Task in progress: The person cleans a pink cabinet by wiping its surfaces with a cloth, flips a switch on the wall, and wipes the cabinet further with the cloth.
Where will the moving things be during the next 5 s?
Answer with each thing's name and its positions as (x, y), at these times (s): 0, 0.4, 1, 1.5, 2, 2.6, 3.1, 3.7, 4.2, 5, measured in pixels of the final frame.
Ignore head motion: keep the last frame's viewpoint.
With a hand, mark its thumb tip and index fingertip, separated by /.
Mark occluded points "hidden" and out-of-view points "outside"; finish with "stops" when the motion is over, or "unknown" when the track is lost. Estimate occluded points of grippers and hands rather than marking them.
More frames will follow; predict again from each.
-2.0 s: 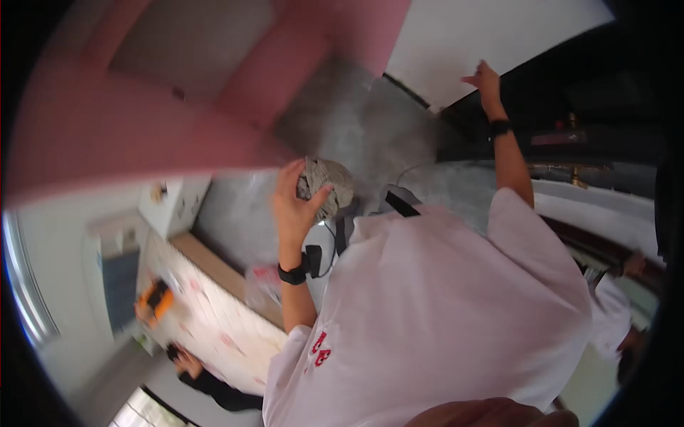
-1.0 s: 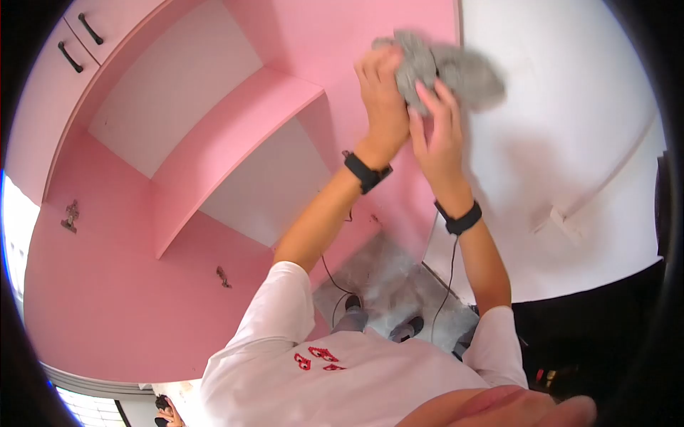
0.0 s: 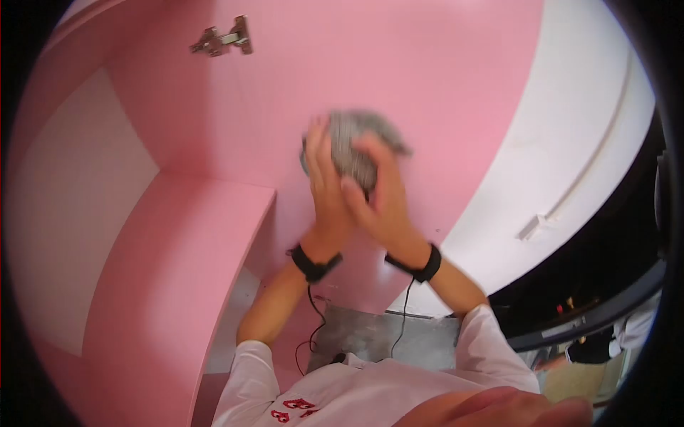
gray cloth: (353, 149) (460, 174) (434, 222) (412, 239) (468, 220) (485, 92) (240, 96) (376, 51) (513, 127) (223, 104)
left hand: (365, 162)/(335, 129) (466, 185)/(475, 168) (425, 231)/(440, 212) (400, 249)/(408, 231) (465, 247)/(457, 208) (462, 130)/(461, 112) (291, 123)/(255, 108) (421, 103)/(396, 67) (505, 168)/(503, 150) (298, 129)/(265, 103)
right hand: (351, 178)/(363, 142) (463, 204)/(482, 181) (553, 234)/(521, 211) (477, 253)/(502, 227) (475, 223)/(486, 194) (484, 127)/(496, 110) (237, 117)/(240, 101) (379, 63)/(406, 61) (520, 142)/(524, 141) (213, 115)/(217, 109)

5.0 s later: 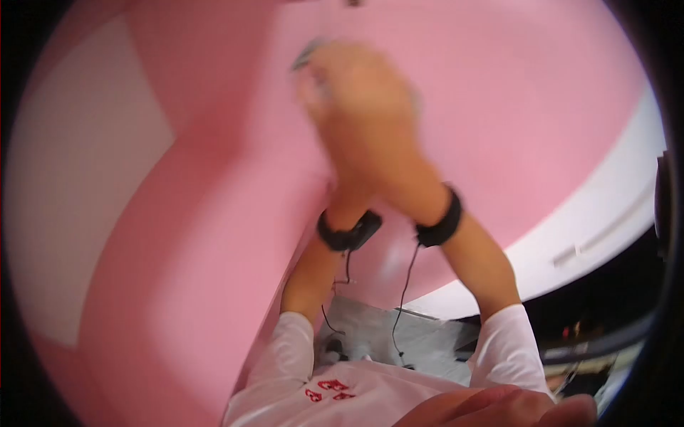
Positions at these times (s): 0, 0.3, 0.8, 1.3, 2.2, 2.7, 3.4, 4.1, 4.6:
gray cloth: (326, 64) (391, 71) (602, 189) (619, 236) (387, 84) (395, 92) (588, 187) (416, 85) (407, 111)
left hand: (415, 122)/(378, 79) (436, 132)/(419, 92) (589, 216)/(596, 210) (603, 234)/(623, 229) (390, 170)/(318, 86) (425, 161)/(369, 131) (583, 236)/(566, 191) (460, 141)/(351, 106) (439, 171)/(376, 141)
right hand: (313, 75)/(321, 69) (387, 81)/(405, 83) (612, 200)/(604, 195) (618, 239)/(621, 221) (369, 99)/(372, 80) (342, 142)/(345, 133) (585, 214)/(598, 208) (383, 110)/(391, 97) (372, 163)/(376, 149)

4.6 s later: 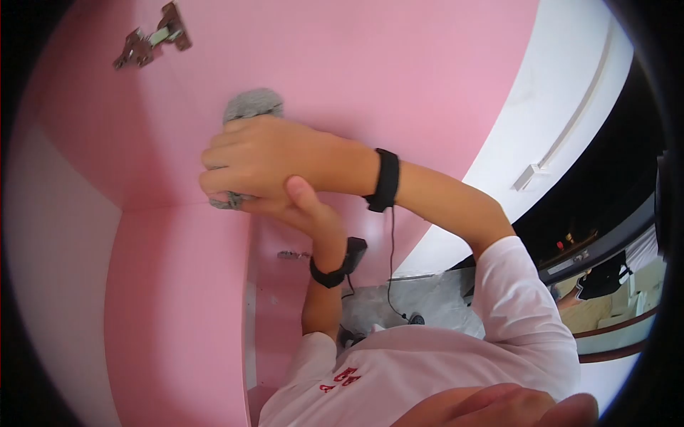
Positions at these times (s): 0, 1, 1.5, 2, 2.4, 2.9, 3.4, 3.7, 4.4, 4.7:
gray cloth: (246, 133) (492, 138) (211, 159) (195, 200) (435, 130) (457, 145) (214, 187) (224, 186) (498, 149) (422, 136)
left hand: (289, 177)/(240, 167) (502, 194)/(459, 143) (282, 192)/(189, 194) (260, 216)/(183, 221) (487, 183)/(402, 154) (480, 192)/(417, 160) (271, 213)/(209, 224) (283, 215)/(217, 218) (517, 198)/(472, 164) (461, 190)/(374, 166)
right hand: (233, 194)/(227, 184) (475, 165)/(496, 160) (200, 198)/(186, 187) (204, 231)/(194, 223) (439, 168)/(453, 159) (441, 179)/(458, 170) (215, 227)/(205, 224) (236, 228)/(226, 223) (489, 174)/(512, 172) (405, 172)/(426, 167)

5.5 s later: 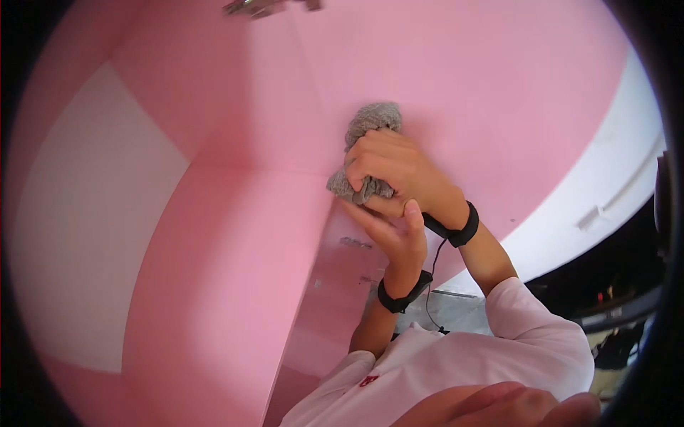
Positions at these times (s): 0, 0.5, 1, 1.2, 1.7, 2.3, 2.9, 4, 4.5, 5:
gray cloth: (366, 154) (584, 172) (490, 153) (374, 142) (409, 144) (553, 194) (346, 148) (577, 184) (492, 161) (307, 159)
left hand: (412, 199)/(344, 175) (584, 223)/(563, 176) (513, 209)/(451, 174) (417, 189)/(342, 177) (460, 196)/(386, 172) (561, 238)/(526, 208) (398, 189)/(334, 181) (584, 235)/(567, 195) (517, 219)/(461, 181) (354, 183)/(290, 175)
right hand: (365, 186)/(365, 179) (577, 188)/(591, 190) (476, 181)/(488, 171) (361, 177)/(362, 164) (413, 181)/(416, 172) (549, 219)/(562, 210) (350, 175)/(345, 159) (576, 207)/(586, 196) (487, 186)/(498, 176) (307, 181)/(300, 168)

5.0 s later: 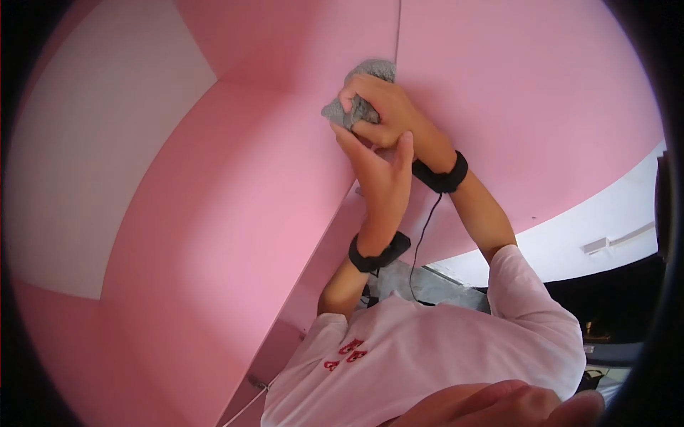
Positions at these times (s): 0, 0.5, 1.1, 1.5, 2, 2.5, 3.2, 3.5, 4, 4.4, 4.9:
gray cloth: (359, 96) (525, 149) (584, 211) (504, 142) (414, 106) (586, 195) (515, 146) (391, 101) (478, 117) (596, 181) (557, 183)
left hand: (402, 134)/(336, 109) (548, 208)/(510, 156) (571, 253)/(579, 209) (492, 200)/(465, 141) (447, 167)/(384, 123) (569, 246)/(566, 189) (507, 203)/(479, 145) (418, 153)/(362, 116) (504, 184)/(453, 133) (582, 240)/(582, 187) (542, 231)/(544, 181)
right hand: (355, 118)/(351, 103) (529, 173)/(541, 166) (574, 220)/(589, 227) (488, 147)/(506, 151) (415, 134)/(418, 114) (582, 206)/(593, 206) (506, 158)/(520, 152) (384, 119)/(387, 108) (475, 145)/(484, 136) (589, 201)/(603, 202) (543, 189)/(559, 199)

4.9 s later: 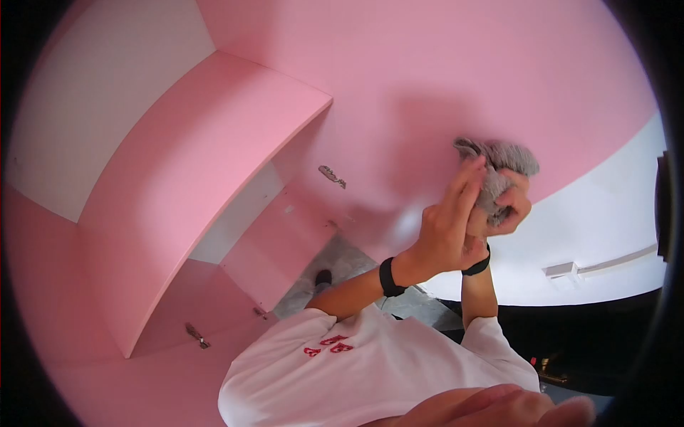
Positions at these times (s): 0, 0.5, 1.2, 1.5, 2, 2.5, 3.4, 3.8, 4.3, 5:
gray cloth: (496, 173) (328, 82) (509, 170) (541, 219) (476, 137) (317, 77) (532, 221) (501, 188) (277, 86) (463, 123)
left hand: (477, 228)/(474, 166) (358, 132)/(315, 95) (502, 245)/(482, 179) (525, 272)/(526, 221) (468, 199)/(439, 130) (348, 114)/(298, 94) (520, 270)/(521, 220) (464, 239)/(477, 180) (301, 128)/(263, 95) (458, 186)/(450, 124)
right hand: (478, 178)/(497, 191) (317, 97)/(319, 87) (496, 198)/(512, 194) (527, 232)/(542, 239) (455, 146)/(473, 145) (313, 96)/(314, 82) (523, 234)/(541, 237) (487, 192)/(502, 204) (283, 102)/(278, 91) (439, 160)/(460, 150)

